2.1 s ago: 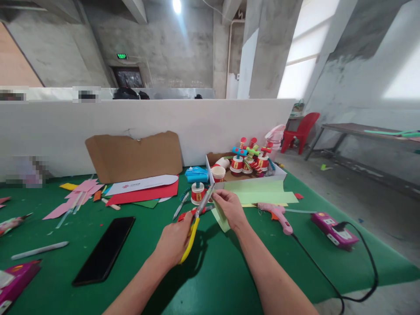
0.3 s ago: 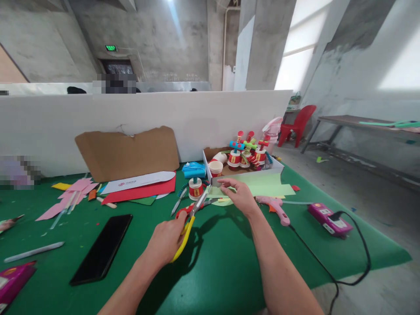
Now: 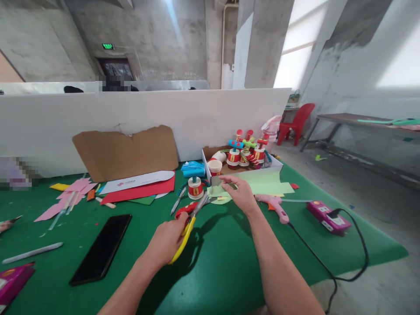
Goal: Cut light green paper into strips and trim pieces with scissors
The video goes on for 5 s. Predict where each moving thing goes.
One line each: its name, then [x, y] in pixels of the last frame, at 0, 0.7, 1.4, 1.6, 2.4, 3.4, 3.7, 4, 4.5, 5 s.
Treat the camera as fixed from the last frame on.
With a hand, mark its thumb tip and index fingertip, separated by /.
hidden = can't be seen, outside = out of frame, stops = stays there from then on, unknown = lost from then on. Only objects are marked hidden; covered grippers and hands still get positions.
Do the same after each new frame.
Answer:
long light green paper strip: [220, 192] [224, 182] [224, 182] [223, 183] [222, 183] [221, 181] [220, 181] stops
right hand: [223, 183]/[220, 176] [216, 183]/[212, 179] [214, 187]/[212, 177] [212, 188]/[211, 178] [213, 188]/[212, 177] [214, 187]/[214, 180] [214, 187]/[214, 180] [216, 186]/[216, 180] [216, 188]/[214, 182] [215, 190]/[212, 183]

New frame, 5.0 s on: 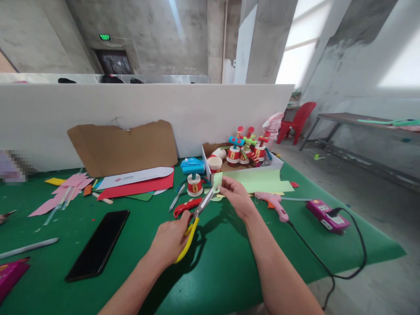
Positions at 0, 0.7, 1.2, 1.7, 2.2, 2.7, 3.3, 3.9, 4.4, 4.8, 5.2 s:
long light green paper strip: [217, 179] [217, 179] [216, 181] [215, 180] [214, 182] [213, 184] [212, 185] [211, 187] [210, 187] [209, 189] [258, 211]
left hand: [186, 230]/[188, 221] [187, 231]/[189, 222] [186, 231]/[188, 223] [188, 230]/[190, 221] [188, 231]/[189, 221] [188, 230]/[189, 220] [187, 232]/[189, 221] [189, 229]/[189, 222] [189, 230]/[190, 223] [188, 231]/[189, 223] [196, 222]/[190, 224]

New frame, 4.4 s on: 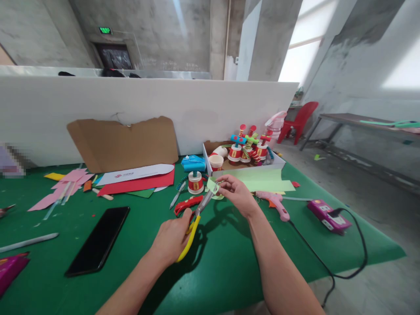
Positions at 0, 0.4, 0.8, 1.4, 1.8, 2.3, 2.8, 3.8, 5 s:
scissors with yellow and red handles: [198, 214] [197, 214] [191, 209] [192, 187] [190, 191] [182, 189] [176, 187] [193, 196] [204, 201]
long light green paper strip: [212, 186] [211, 187] [260, 210] stops
small round light green paper piece: hidden hidden [219, 185] [205, 194] [201, 198] [195, 196] [203, 165] [214, 179] [214, 182]
left hand: [190, 227]/[191, 221] [188, 229]/[190, 221] [198, 220]/[192, 222] [204, 193]/[194, 191] [202, 198]/[192, 195] [195, 194]/[185, 191] [190, 190]/[183, 188] [192, 206]/[194, 184] [197, 213]/[202, 197]
right hand: [215, 189]/[216, 182] [217, 187]/[219, 181] [219, 185]/[220, 180] [203, 195]/[206, 189] [200, 201]/[202, 194] [200, 191]/[200, 193] [204, 165]/[204, 170] [214, 178]/[219, 182] [214, 181]/[214, 181]

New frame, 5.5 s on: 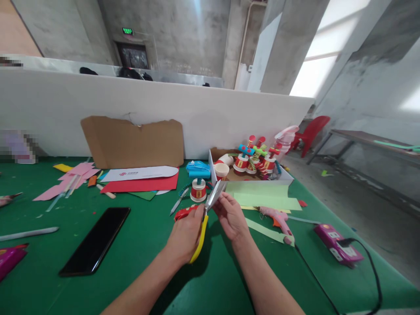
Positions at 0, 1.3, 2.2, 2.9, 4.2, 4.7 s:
right hand: [218, 196]/[218, 194] [218, 195]/[218, 194] [219, 194]/[218, 193] [222, 193]/[220, 191] [223, 192]/[225, 189] [224, 191]/[226, 188]

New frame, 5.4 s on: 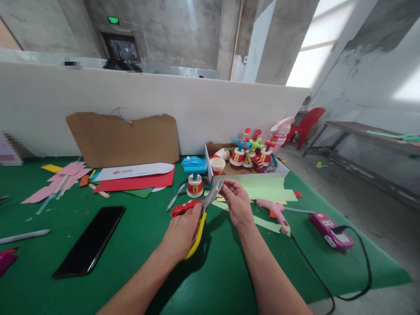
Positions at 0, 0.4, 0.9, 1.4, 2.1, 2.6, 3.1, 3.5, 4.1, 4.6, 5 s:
scissors with yellow and red handles: [203, 209] [204, 210] [204, 210] [195, 202] [177, 199] [176, 198] [178, 199] [179, 199] [199, 206] stops
small round light green paper piece: [221, 185] [222, 184] [222, 185] [218, 189] [196, 203] [195, 202] [197, 203] [198, 199] [217, 189] stops
left hand: [194, 223]/[201, 209] [194, 223]/[201, 211] [195, 224]/[202, 212] [199, 210]/[199, 199] [196, 201]/[187, 189] [194, 200]/[185, 188] [198, 202]/[187, 189] [197, 202]/[188, 190] [192, 218]/[199, 202] stops
right hand: [222, 184]/[223, 182] [223, 183]/[224, 181] [223, 183]/[225, 181] [219, 186]/[222, 183] [204, 193]/[201, 196] [195, 201]/[198, 203] [200, 194]/[199, 200] [197, 199]/[199, 200] [217, 186]/[217, 187] stops

